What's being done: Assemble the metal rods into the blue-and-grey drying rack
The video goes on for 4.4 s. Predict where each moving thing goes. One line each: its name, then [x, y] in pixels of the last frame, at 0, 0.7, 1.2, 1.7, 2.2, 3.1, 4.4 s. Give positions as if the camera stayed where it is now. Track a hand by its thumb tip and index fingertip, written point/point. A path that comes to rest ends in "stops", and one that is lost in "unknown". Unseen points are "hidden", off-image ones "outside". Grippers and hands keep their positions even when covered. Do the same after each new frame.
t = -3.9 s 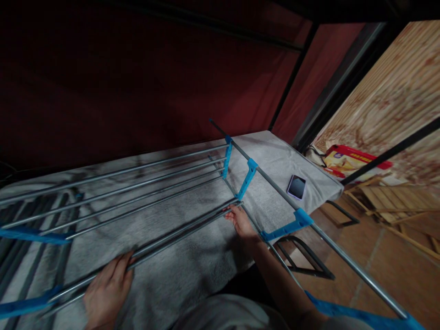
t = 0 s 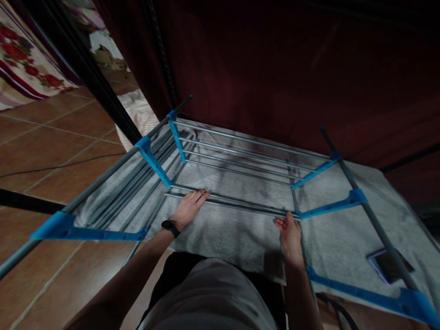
grey metal rod: [230, 206] [228, 204] [223, 201] [227, 200] [225, 200] [225, 200] [230, 204]

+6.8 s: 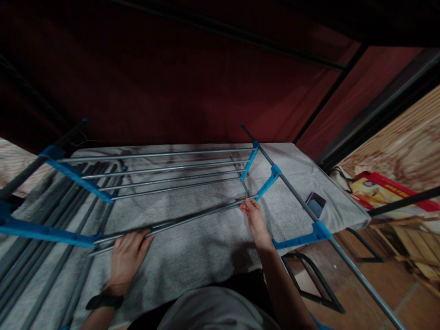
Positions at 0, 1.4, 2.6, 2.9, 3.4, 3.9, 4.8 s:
left hand: [152, 239]/[151, 234] [150, 234]/[151, 230] [146, 230]/[151, 225] [146, 231]/[151, 225] [139, 233]/[141, 222] [35, 256]/[49, 247] [5, 243]/[70, 233]
right hand: [245, 199]/[247, 204] [246, 203]/[248, 205] [231, 210]/[230, 211] [219, 220]/[216, 216] [210, 214]/[203, 208] [209, 214]/[203, 209] [203, 217]/[194, 211]

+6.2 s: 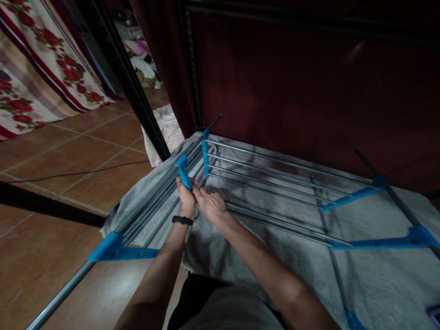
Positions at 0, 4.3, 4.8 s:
grey metal rod: [261, 218] [251, 212] [251, 211]
right hand: [200, 197]/[193, 188] [278, 214]/[278, 220] [279, 216]/[276, 218]

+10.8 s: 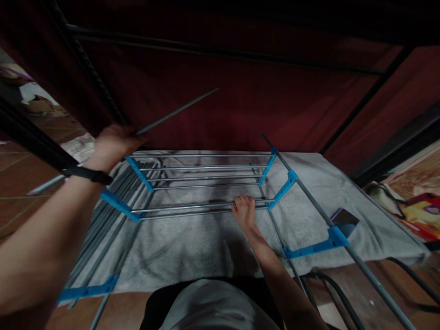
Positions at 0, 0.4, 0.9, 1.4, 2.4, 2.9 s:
grey metal rod: hidden [174, 197] [208, 239] [206, 241] [196, 231] [195, 227]
right hand: [235, 204]/[233, 205] [236, 205]/[233, 205] [239, 216]/[240, 204] [240, 229]/[238, 218] [253, 216]/[254, 217] [253, 218]/[252, 217]

